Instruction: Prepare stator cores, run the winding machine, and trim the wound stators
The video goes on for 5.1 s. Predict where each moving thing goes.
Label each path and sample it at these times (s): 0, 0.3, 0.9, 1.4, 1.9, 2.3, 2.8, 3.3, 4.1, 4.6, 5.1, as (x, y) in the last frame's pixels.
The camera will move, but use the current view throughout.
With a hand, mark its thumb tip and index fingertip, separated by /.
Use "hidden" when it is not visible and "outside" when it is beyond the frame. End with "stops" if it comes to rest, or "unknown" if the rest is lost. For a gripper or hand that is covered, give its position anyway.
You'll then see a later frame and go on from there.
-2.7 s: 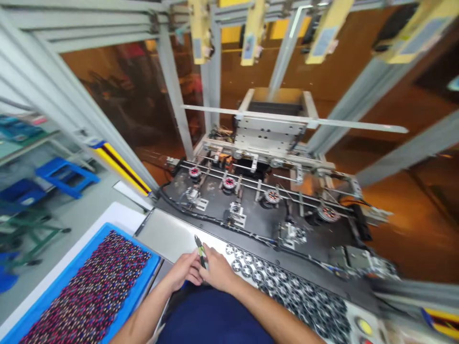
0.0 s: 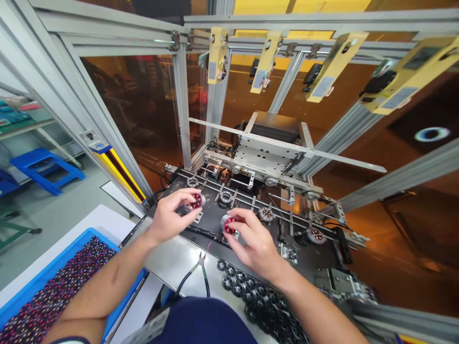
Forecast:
red-wire wound stator: (195, 201) (195, 240) (195, 248) (161, 244) stops
red-wire wound stator: (230, 226) (231, 254) (226, 261) (174, 255) (173, 250) stops
copper-wire wound stator: (266, 214) (266, 214) (266, 214) (266, 214) (266, 214) (265, 213) (266, 214) (295, 230) (285, 255) (277, 255) (210, 234)
copper-wire wound stator: (316, 235) (316, 235) (316, 235) (316, 235) (316, 236) (317, 236) (314, 235) (313, 236) (313, 236) (315, 237) (304, 243)
left hand: (198, 206)/(193, 201) (198, 248)/(181, 246) (197, 257)/(181, 247) (165, 243)/(162, 239) (229, 216)/(232, 205) (261, 217)/(268, 214) (261, 217)/(267, 216) (292, 237)/(295, 233) (278, 263)/(289, 235) (269, 260)/(282, 234) (212, 244)/(200, 218)
right hand: (228, 230)/(225, 227) (231, 261)/(239, 256) (223, 267)/(227, 259) (166, 260)/(168, 252) (301, 239)/(294, 232) (315, 238)/(316, 233) (312, 239)/(312, 233) (311, 237)/(311, 234) (309, 237)/(309, 234) (309, 234)/(312, 235) (300, 249)/(295, 245)

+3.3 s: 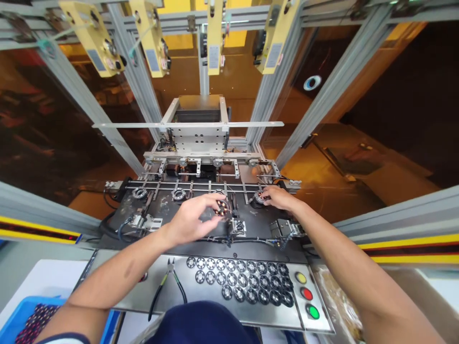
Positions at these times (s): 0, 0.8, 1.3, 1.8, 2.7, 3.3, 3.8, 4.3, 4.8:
copper-wire wound stator: (222, 207) (190, 245) (186, 247) (127, 254) (95, 302) (120, 288) stops
copper-wire wound stator: (261, 198) (260, 198) (261, 198) (236, 213) (147, 300) (136, 285) stops
bare stator core: (200, 277) (200, 277) (200, 277) (200, 277) hidden hidden (192, 290) (104, 325) (107, 326)
left hand: (219, 215)/(218, 211) (193, 253)/(174, 228) (187, 253)/(171, 229) (136, 262)/(100, 245) (102, 306)/(77, 296) (111, 309)/(100, 298) (127, 311)/(122, 296) (79, 334)/(114, 291) outside/(112, 306)
right hand: (260, 200)/(260, 197) (257, 200)/(258, 198) (256, 198)/(259, 198) (232, 221)/(231, 219) (143, 306)/(137, 300) (182, 287)/(180, 281) (190, 293)/(187, 294) outside/(74, 335) (108, 328)/(94, 335)

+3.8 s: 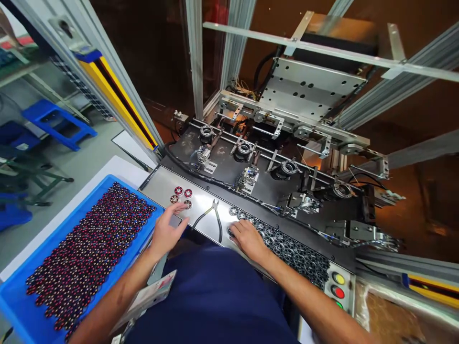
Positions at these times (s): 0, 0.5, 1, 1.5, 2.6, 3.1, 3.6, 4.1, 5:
bare stator core: (232, 230) (201, 216) (203, 218) (200, 192) hidden (206, 131) stops
bare stator core: (249, 230) (249, 230) (249, 230) (249, 230) (249, 230) (249, 230) (249, 230) (245, 233) (201, 211)
left hand: (189, 217)/(185, 205) (189, 211)/(203, 197) (201, 226)/(203, 206) (186, 207)/(185, 192) (178, 197)/(173, 188) (167, 199)/(161, 189) (182, 211)/(172, 194) (225, 223)/(226, 214) (190, 204)/(199, 199)
right hand: (231, 232)/(229, 231) (198, 226)/(192, 210) (211, 219)/(200, 218) (204, 185)/(204, 196) unknown

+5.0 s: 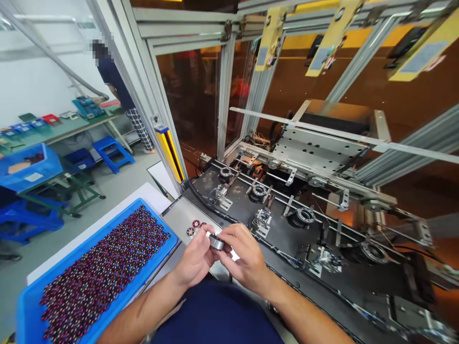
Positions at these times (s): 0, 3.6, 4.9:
bare stator core: (217, 242) (262, 190) (262, 190)
bare stator core: (275, 308) (275, 308) (255, 281)
left hand: (208, 233)/(215, 231) (213, 252)/(208, 245) (267, 287)/(263, 273)
right hand: (219, 247)/(213, 237) (280, 203)/(275, 199) (274, 292)/(274, 281)

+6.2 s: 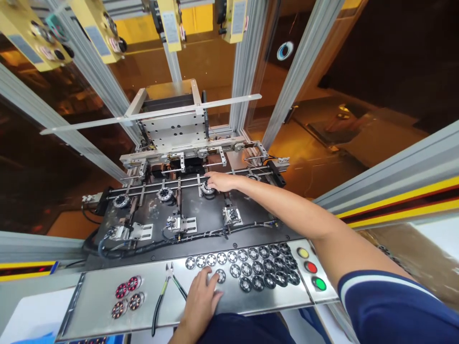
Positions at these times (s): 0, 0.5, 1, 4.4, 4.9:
bare stator core: (219, 276) (215, 282) (185, 283) (251, 184) (253, 179)
left hand: (218, 286)/(219, 275) (219, 287)/(217, 283) (183, 291)/(180, 276) unknown
right hand: (205, 190)/(202, 185) (204, 192)/(203, 187) (206, 190)/(202, 185) (269, 191)/(252, 183) (226, 190)/(208, 191)

